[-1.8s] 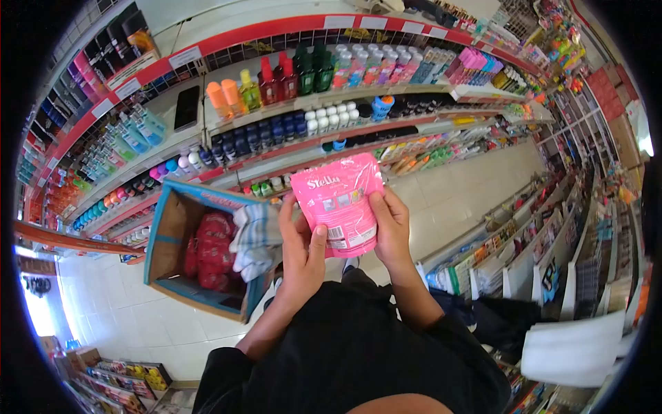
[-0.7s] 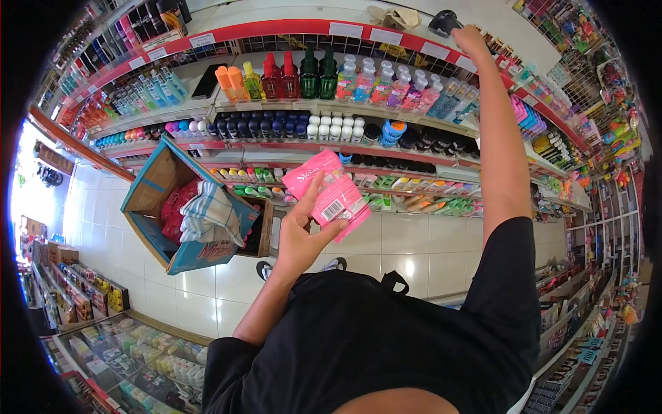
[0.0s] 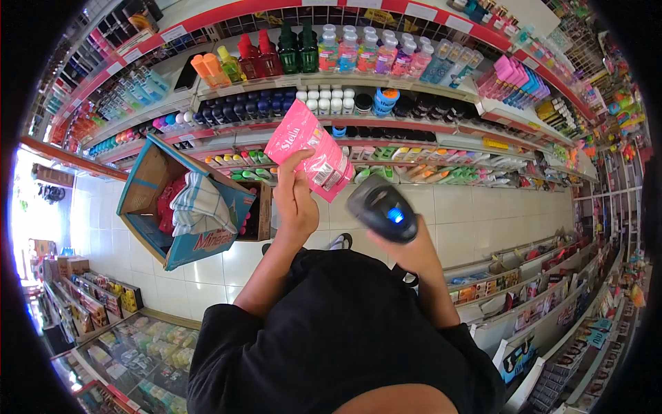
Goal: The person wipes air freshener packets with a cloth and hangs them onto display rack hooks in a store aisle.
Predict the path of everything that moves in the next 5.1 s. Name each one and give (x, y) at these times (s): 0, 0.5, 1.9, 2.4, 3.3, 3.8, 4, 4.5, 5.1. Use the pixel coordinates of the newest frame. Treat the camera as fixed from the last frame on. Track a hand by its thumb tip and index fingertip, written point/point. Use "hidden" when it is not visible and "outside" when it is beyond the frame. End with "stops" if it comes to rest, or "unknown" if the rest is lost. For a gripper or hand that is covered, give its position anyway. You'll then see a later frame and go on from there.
light pink Stella air freshener packet: (310, 151) (323, 162) (259, 48) (336, 33) (342, 29) (299, 23) (294, 7) (267, 7) outside
black handheld barcode scanner: (383, 210) (370, 237) outside outside stops
left hand: (298, 173)/(310, 153) (309, 184)/(317, 164) (262, 59)/(256, 74) (366, 68)/(363, 49) (316, 15)/(317, 15) outside/(281, 2) outside outside outside
right hand: (370, 236)/(374, 218) (366, 261)/(370, 240) outside (350, 28)/(358, 28) (388, 1)/(391, 5) outside/(369, 1) outside outside outside

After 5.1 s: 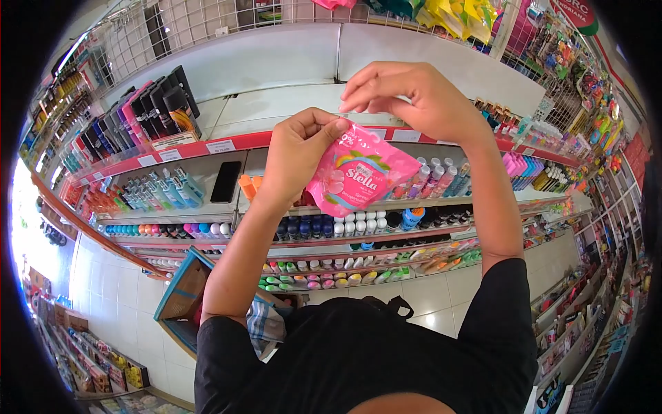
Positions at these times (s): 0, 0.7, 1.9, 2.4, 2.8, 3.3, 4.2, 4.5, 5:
light pink Stella air freshener packet: (359, 171) (388, 144) outside outside outside outside hidden hidden hidden
left hand: (344, 121)/(345, 128) (372, 110)/(356, 96) outside outside outside (277, 27)/(275, 36) outside outside outside
right hand: (383, 108)/(349, 108) (389, 86)/(379, 82) outside outside (353, 1)/(355, 8) (358, 72)/(351, 75) outside outside outside

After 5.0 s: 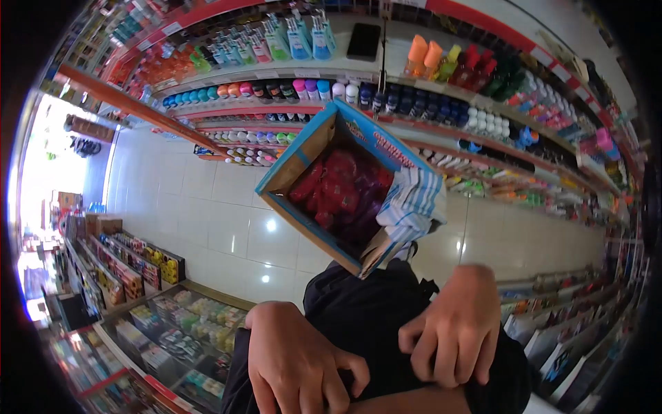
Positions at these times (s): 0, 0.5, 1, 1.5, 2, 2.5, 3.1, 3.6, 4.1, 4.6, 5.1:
dark pink Stella air freshener packet: hidden hidden hidden (319, 183) (376, 191) (424, 195) (484, 201) (519, 222) (514, 199) (517, 205) (508, 219)
beige wiping cloth: (581, 64) (581, 64) (581, 64) (581, 64) (581, 64) (581, 64) (578, 43) (543, 195) (554, 196) (536, 192) (541, 203)
left hand: outside (257, 342)/(288, 342) (323, 178)/(324, 171) (329, 150)/(335, 144) (366, 168)/(380, 165) (404, 178)/(414, 177) (466, 175)/(473, 172) (518, 187)/(524, 185) (509, 176)/(519, 181) (512, 178)/(522, 172) (504, 198)/(511, 194)
right hand: (487, 377)/(468, 372) (371, 285)/(361, 288) (339, 186)/(344, 181) (304, 166)/(314, 159) (401, 172)/(392, 176) (559, 97)/(556, 88) (597, 48)/(596, 47) (534, 213)/(545, 192) (549, 205)/(560, 191) (531, 200)/(540, 191) (544, 206)/(546, 197)

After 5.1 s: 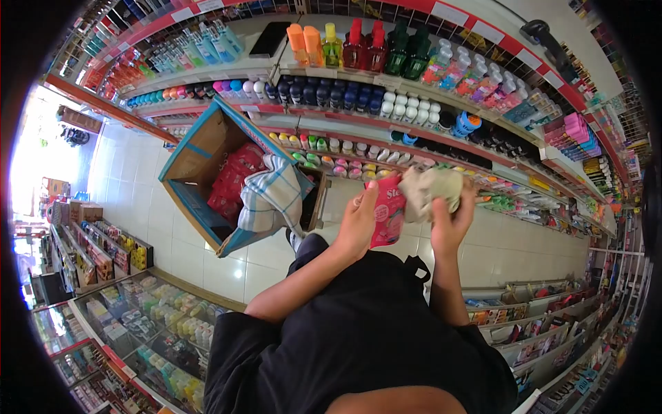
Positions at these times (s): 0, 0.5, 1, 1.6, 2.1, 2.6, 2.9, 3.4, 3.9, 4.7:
dark pink Stella air freshener packet: (385, 210) (368, 200) (371, 203) (379, 193) (374, 193) (383, 171) (392, 172) (430, 171) (429, 156) (344, 126)
beige wiping cloth: (430, 190) (436, 184) (391, 192) (416, 187) (416, 184) (426, 162) (381, 126) (425, 134) (428, 114) (415, 40)
left hand: (373, 183)/(394, 180) (344, 182)/(366, 175) (355, 177)/(376, 165) (362, 174)/(380, 165) (345, 169)/(369, 161) (360, 138)/(385, 139) (337, 78)/(348, 91) (279, 42)/(261, 34) (272, 50)/(258, 37) (318, 116)/(331, 114)
right hand: (433, 194)/(441, 182) (419, 193)/(429, 182) (385, 192)/(396, 175) (407, 184)/(421, 172) (409, 166)/(419, 163) (414, 171)/(416, 157) (401, 164)/(390, 139) (445, 154)/(426, 144) (447, 145)/(429, 135) (429, 98)/(417, 88)

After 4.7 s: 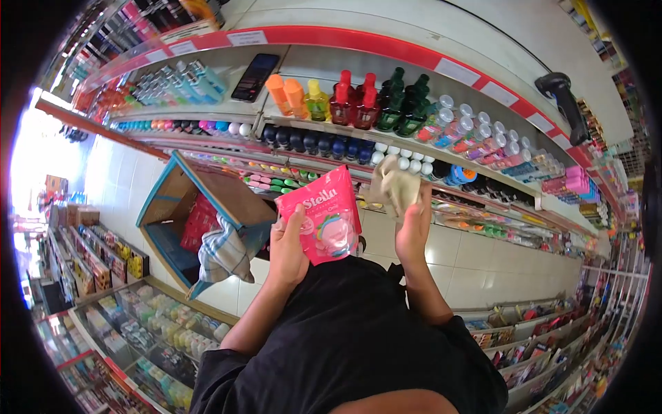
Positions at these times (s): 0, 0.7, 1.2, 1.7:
dark pink Stella air freshener packet: (323, 216) (306, 194) (223, 171) (206, 171)
beige wiping cloth: (396, 186) (309, 219) (220, 167) (208, 167)
left hand: (296, 206)/(310, 202) (294, 204)/(309, 205) (216, 180)/(232, 181) (188, 183)/(203, 172)
right hand: (413, 202)/(405, 176) (313, 228)/(311, 205) (227, 203)/(206, 167) (219, 192)/(194, 154)

